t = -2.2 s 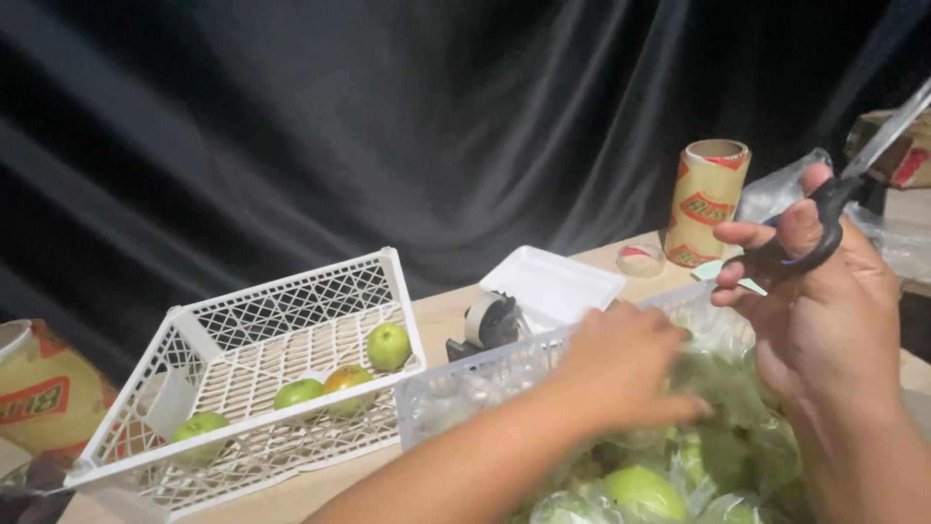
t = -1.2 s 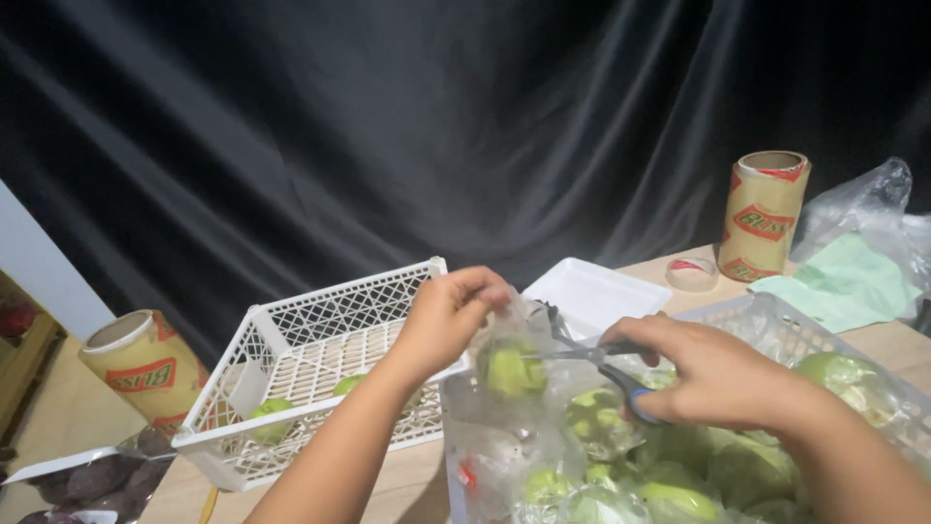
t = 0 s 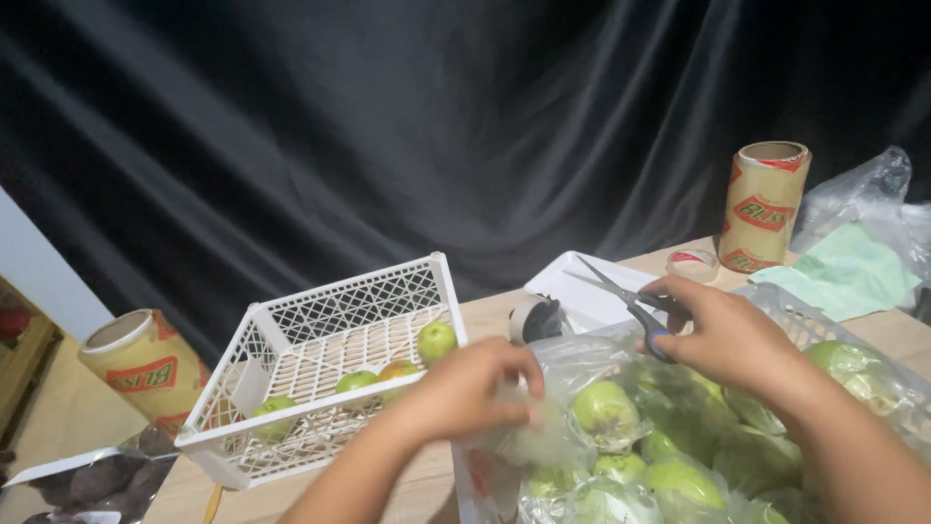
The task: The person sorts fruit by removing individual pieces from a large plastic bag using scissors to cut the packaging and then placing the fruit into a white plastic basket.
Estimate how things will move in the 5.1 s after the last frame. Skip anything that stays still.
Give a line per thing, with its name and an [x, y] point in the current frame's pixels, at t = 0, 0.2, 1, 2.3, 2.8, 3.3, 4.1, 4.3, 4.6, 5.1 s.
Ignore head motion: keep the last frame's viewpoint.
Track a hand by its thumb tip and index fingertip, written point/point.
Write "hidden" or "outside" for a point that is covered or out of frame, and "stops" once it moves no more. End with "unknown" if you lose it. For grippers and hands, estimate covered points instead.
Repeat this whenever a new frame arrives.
black-handled scissors: [633, 300] [634, 292] [629, 303] [814, 219] [733, 260] [684, 282] [682, 267] [677, 267] [662, 267] [703, 254]
green guava: [532, 434] [540, 413] [582, 347] [677, 424] [397, 295] [284, 368] [348, 337] stops
small clear plastic bag: [535, 419] [541, 410] [576, 355] [678, 288] [661, 338] [653, 355] [666, 363] [655, 357] [643, 368] [654, 353]
green guava with orange patch: [399, 378] [399, 378] [399, 378] [399, 378] [399, 378] [399, 378] [399, 374] [374, 366] [350, 377] [304, 400]
left hand: [526, 411]/[531, 392] [544, 465]/[541, 406] [530, 307]/[533, 319] [642, 470]/[699, 395] [436, 306]/[432, 275] [312, 375]/[291, 352] [406, 394]/[398, 358] [391, 382]/[367, 353] [336, 397]/[325, 377] [417, 322]/[406, 287]
right hand: [651, 346]/[646, 301] [647, 339]/[646, 294] [611, 335]/[620, 313] [743, 251]/[789, 222] [700, 293]/[722, 251] [664, 328]/[670, 289] [676, 314]/[690, 273] [668, 307]/[677, 278] [667, 312]/[667, 280] [692, 285]/[693, 249]

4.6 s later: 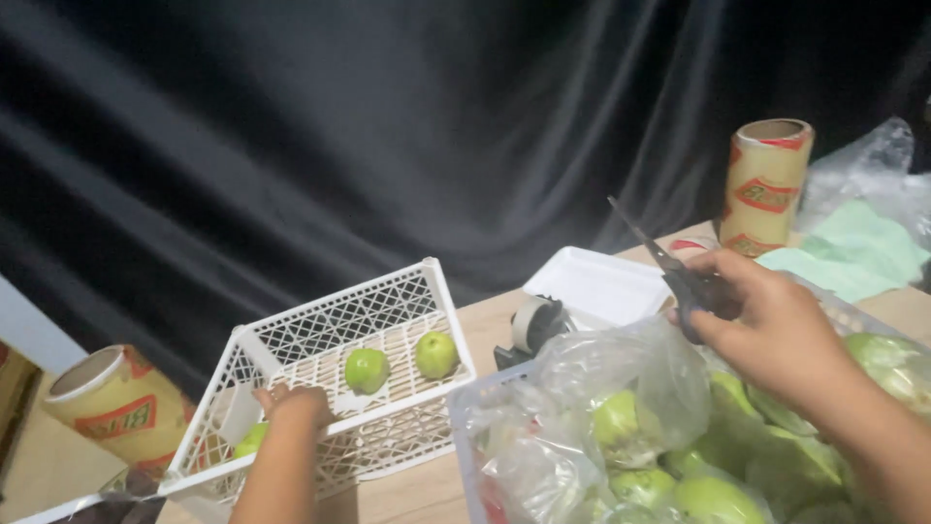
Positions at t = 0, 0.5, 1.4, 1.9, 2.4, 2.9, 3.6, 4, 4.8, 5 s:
black-handled scissors: [673, 271] [717, 254] [677, 272] [643, 286] [637, 290] [628, 388] [639, 358] [633, 373] [642, 328] [642, 329]
small clear plastic bag: [662, 381] [671, 363] [648, 368] [621, 373] [632, 408] [646, 441] [646, 435] [649, 455] [655, 434] [653, 436]
yellow-green guava: [435, 354] [435, 354] [426, 335] [437, 376] [480, 412] [581, 448] [582, 438] [571, 428] [581, 432] [585, 429]
green guava with orange patch: [348, 404] [301, 433] stops
left hand: [334, 424]/[320, 402] [413, 340]/[399, 303] [444, 349]/[406, 320] [449, 395]/[411, 371] [519, 461]/[450, 378] [611, 505]/[559, 406] [626, 487]/[565, 402] [610, 464]/[556, 401] [626, 479]/[559, 405] [628, 483]/[562, 399]
right hand: [684, 319]/[680, 283] [708, 288]/[706, 248] [660, 322]/[670, 279] [629, 344]/[641, 303] [625, 348]/[638, 314] [655, 466]/[634, 402] [654, 418]/[636, 388] [646, 416]/[650, 404] [641, 404]/[635, 362] [623, 397]/[635, 366]

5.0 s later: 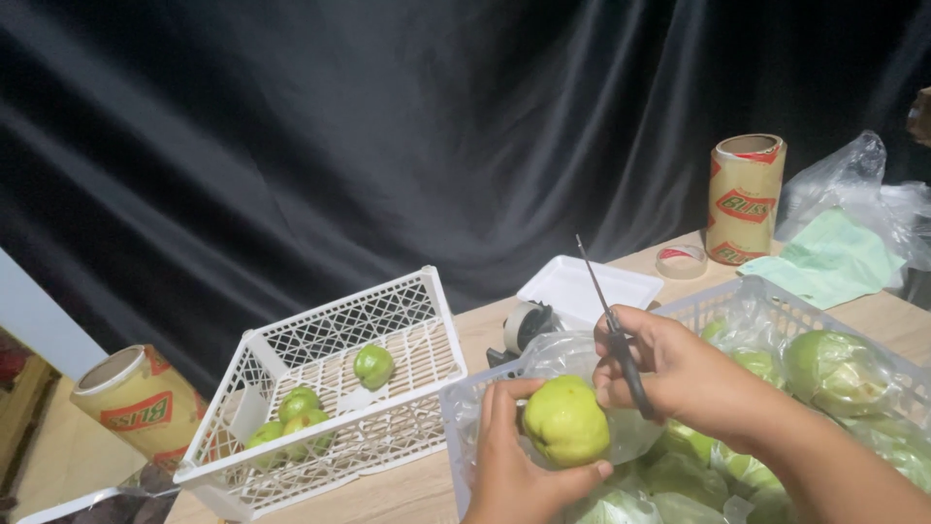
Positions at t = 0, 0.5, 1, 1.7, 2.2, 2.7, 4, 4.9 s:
black-handled scissors: [612, 326] [610, 343] [603, 350] [577, 401] [607, 356] [595, 358] [575, 349] [612, 312]
small clear plastic bag: [623, 422] hidden hidden hidden hidden hidden hidden [542, 387]
yellow-green guava: [566, 421] [563, 435] [570, 442] [575, 417] [560, 379] [552, 385] [569, 414] [580, 388]
left hand: [601, 467]/[543, 392] [555, 467]/[555, 416] [579, 449]/[571, 419] [573, 441]/[547, 378] [510, 380]/[519, 358] [504, 378]/[511, 367] [525, 390]/[519, 387] [507, 394]/[505, 399]
right hand: [596, 388]/[606, 359] [582, 402]/[597, 371] [603, 396]/[603, 379] [571, 456]/[561, 371] [575, 428]/[595, 352] [573, 433]/[588, 359] [564, 424]/[578, 363] [596, 366]/[597, 338]

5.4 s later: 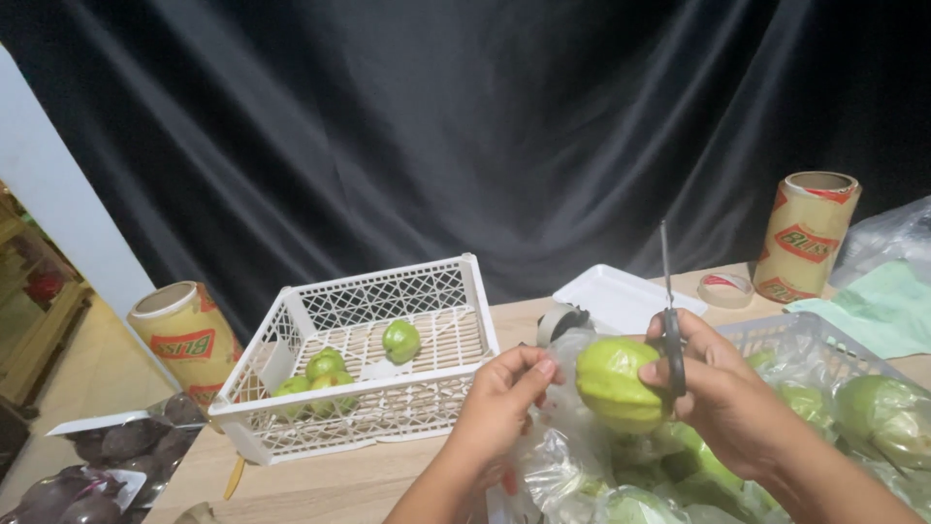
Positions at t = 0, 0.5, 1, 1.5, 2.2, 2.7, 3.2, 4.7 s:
black-handled scissors: [671, 317] [717, 288] [790, 262] [807, 257] [746, 278] [721, 294] [699, 310] [648, 327]
small clear plastic bag: [579, 386] [608, 365] [636, 335] [640, 325] [622, 342] [596, 347] [589, 354] [594, 372]
yellow-green guava: [623, 383] [662, 356] [706, 324] [714, 316] [675, 349] [663, 356] [647, 380] [625, 360]
left hand: [552, 366]/[555, 373] [538, 420]/[537, 422] [536, 397]/[541, 401] [549, 385]/[539, 344] [616, 344]/[602, 346] [563, 342]/[565, 330] [581, 349]/[556, 346] [598, 378]/[598, 392]
right hand: [642, 372]/[650, 340] [681, 331]/[696, 313] [737, 303]/[752, 283] [752, 296]/[758, 279] [703, 324]/[705, 300] [680, 349]/[673, 308] [664, 379]/[657, 329] [613, 381]/[638, 335]

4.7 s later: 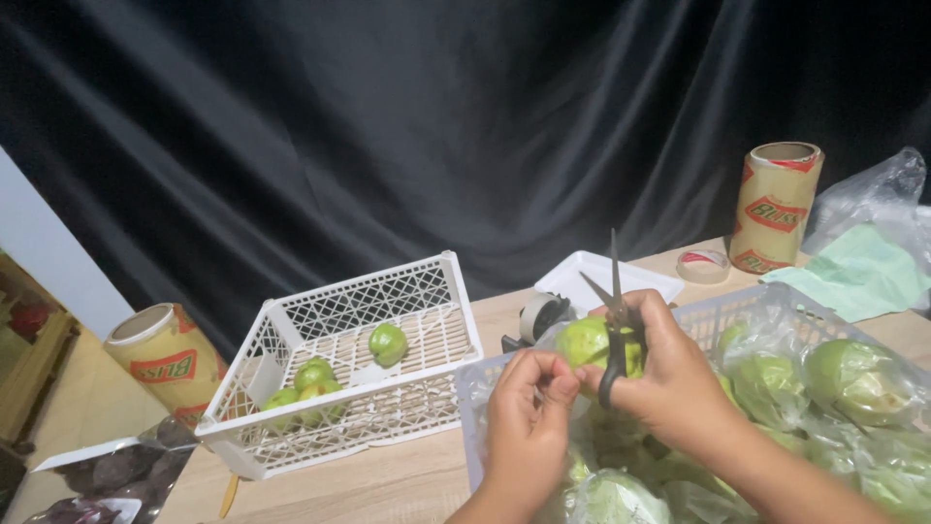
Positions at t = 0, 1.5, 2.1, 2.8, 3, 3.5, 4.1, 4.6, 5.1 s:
black-handled scissors: [617, 314] [598, 338] [610, 327] [624, 326] [635, 318] [617, 336] [627, 334] [645, 343] [631, 355]
small clear plastic bag: [567, 364] [567, 391] [570, 367] [573, 359] [573, 359] [567, 334] [552, 321] [561, 346] [558, 395]
yellow-green guava: [596, 349] [595, 364] [598, 343] [600, 338] [609, 332] [600, 334] [589, 341] [592, 340] [585, 349]
left hand: [569, 369]/[570, 384] [563, 348]/[563, 348] [545, 352]/[537, 356] [544, 351]/[545, 344] [552, 364]/[558, 357] [591, 352]/[562, 370] [579, 358]/[572, 377] [557, 355]/[561, 381] [556, 329]/[555, 316]
right hand: [586, 371]/[609, 323] [584, 404]/[597, 317] [591, 380]/[617, 317] [587, 374]/[623, 317] [591, 366]/[631, 311] [590, 376]/[621, 314] [586, 387]/[605, 303] [584, 385]/[613, 306] [576, 396]/[603, 322]

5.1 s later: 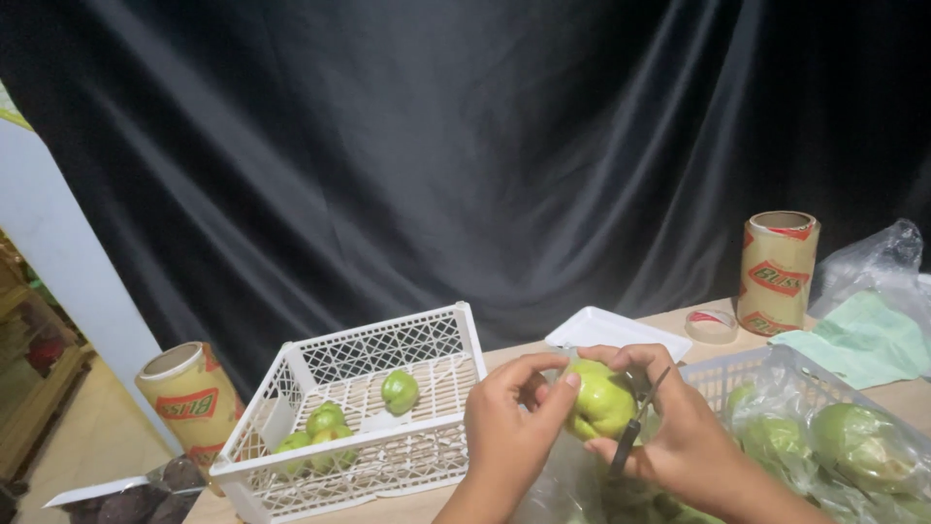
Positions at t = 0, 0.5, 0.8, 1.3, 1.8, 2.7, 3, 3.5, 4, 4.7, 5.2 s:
black-handled scissors: [640, 408] [612, 395] [608, 377] [661, 353] [604, 382] [721, 243] [800, 273] [788, 275] [848, 448] [691, 325] [699, 392]
small clear plastic bag: [570, 444] [572, 449] [574, 452] [575, 456] [584, 416] [694, 325] [767, 360] hidden hidden hidden hidden
yellow-green guava: [596, 400] [599, 415] [601, 409] [576, 420] [589, 447] [703, 344] [741, 353] [744, 366] stops
large plastic-wrapped guava with stem: [864, 444] [864, 444] [864, 444] [864, 444] [864, 444] [864, 444] [864, 444] [864, 444] [864, 444] [666, 490] [548, 443]
left hand: [569, 380]/[568, 367] [572, 385]/[580, 382] [568, 390]/[573, 395] [530, 384]/[546, 392] [544, 401]/[553, 412] [609, 510]/[566, 448] [571, 492]/[559, 466] [557, 488]/[552, 473] [560, 492]/[559, 485] [632, 499]/[593, 420] [510, 411]/[507, 403]
right hand: [587, 446]/[613, 375] [588, 460]/[606, 380] [596, 442]/[617, 374] [615, 386]/[635, 367] [646, 426]/[624, 385] [730, 297]/[704, 267] [782, 314]/[773, 295] [769, 321]/[763, 280] [922, 508]/[861, 459] [657, 383]/[674, 338] [684, 440]/[660, 356]

